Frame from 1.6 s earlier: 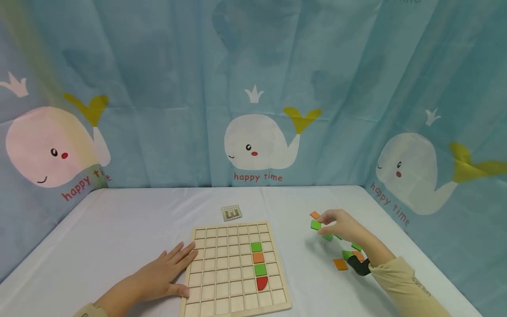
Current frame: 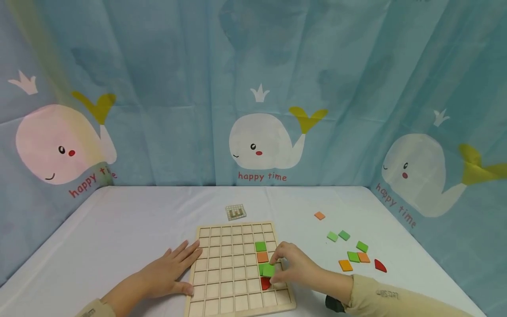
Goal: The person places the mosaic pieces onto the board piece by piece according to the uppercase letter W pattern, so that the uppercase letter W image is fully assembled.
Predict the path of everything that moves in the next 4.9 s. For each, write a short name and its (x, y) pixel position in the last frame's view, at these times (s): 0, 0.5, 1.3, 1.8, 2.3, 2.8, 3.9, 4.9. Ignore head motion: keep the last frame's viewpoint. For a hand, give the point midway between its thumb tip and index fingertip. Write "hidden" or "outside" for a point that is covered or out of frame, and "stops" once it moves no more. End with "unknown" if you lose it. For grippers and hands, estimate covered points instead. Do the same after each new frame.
bright green square tile: (269, 270) (260, 280) (254, 284) stops
right hand: (265, 278) (256, 287) (251, 292) (249, 293) (258, 278) (283, 245) (310, 213) (316, 219)

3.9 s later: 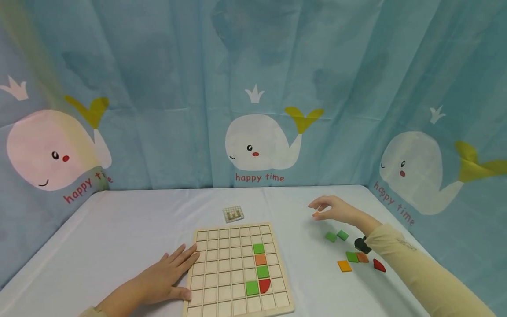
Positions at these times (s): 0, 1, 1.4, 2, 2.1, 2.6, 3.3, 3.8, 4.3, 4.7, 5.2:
salmon orange square tile: hidden (318, 216) (318, 216) (319, 216) (319, 215) (321, 216) (304, 223) (294, 226) (279, 239) (269, 253) (254, 268)
right hand: (308, 214) (315, 219) (316, 220) (316, 220) (317, 220) (318, 223) (300, 230) (290, 231) (275, 242) (265, 257) (250, 275)

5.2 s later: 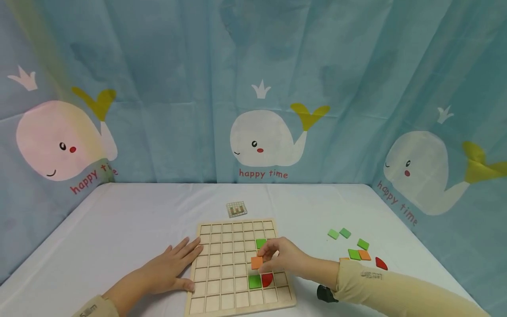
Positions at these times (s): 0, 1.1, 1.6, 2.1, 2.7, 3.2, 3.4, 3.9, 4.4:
salmon orange square tile: (257, 262) (242, 283) stops
right hand: (252, 269) (238, 291) (237, 292) (256, 270) (295, 237) (312, 226) (318, 224) (328, 222) (335, 226)

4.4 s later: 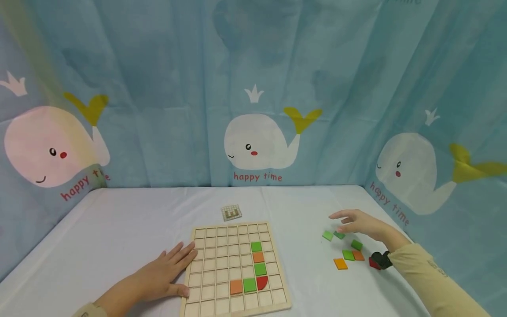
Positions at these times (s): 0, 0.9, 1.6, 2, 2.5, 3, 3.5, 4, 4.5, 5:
mint green square tile: (339, 234) (339, 234) (339, 234) (338, 233) (340, 230) (335, 225) (326, 221) (316, 223) (304, 223) (294, 229)
right hand: (329, 227) (337, 238) (340, 238) (339, 237) (339, 236) (334, 232) (323, 227) (313, 226) (301, 226) (291, 234)

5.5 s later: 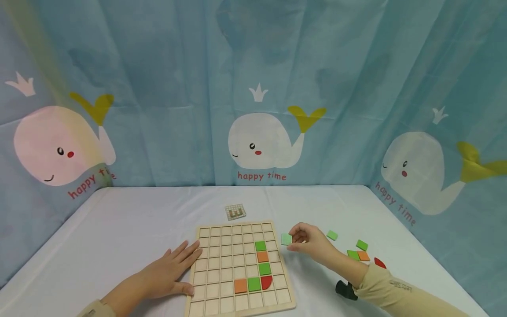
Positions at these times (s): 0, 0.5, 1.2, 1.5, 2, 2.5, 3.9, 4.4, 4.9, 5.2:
mint green square tile: (287, 240) (277, 249) (265, 256) (258, 260) (250, 262) (243, 269) (240, 272) stops
right hand: (283, 245) (274, 253) (261, 261) (254, 265) (246, 269) (239, 275) (243, 268) (236, 276) (248, 255) (268, 239)

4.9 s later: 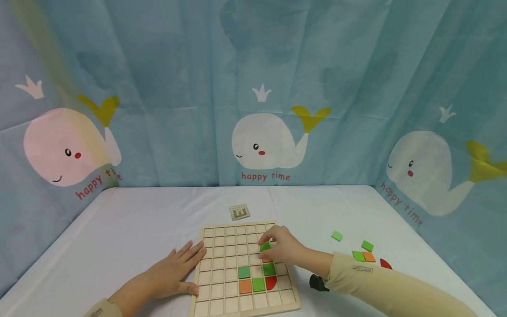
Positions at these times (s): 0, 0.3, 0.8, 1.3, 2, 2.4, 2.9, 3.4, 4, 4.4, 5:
yellow-orange square tile: (350, 262) (350, 262) (350, 262) (350, 262) (350, 262) (350, 262) (352, 264) (347, 256) (336, 247) (325, 242) (310, 237)
right hand: (252, 255) (272, 240) (295, 225) (312, 220) (340, 253) (347, 269) (346, 270) (341, 262) (329, 251) (320, 244) (304, 239)

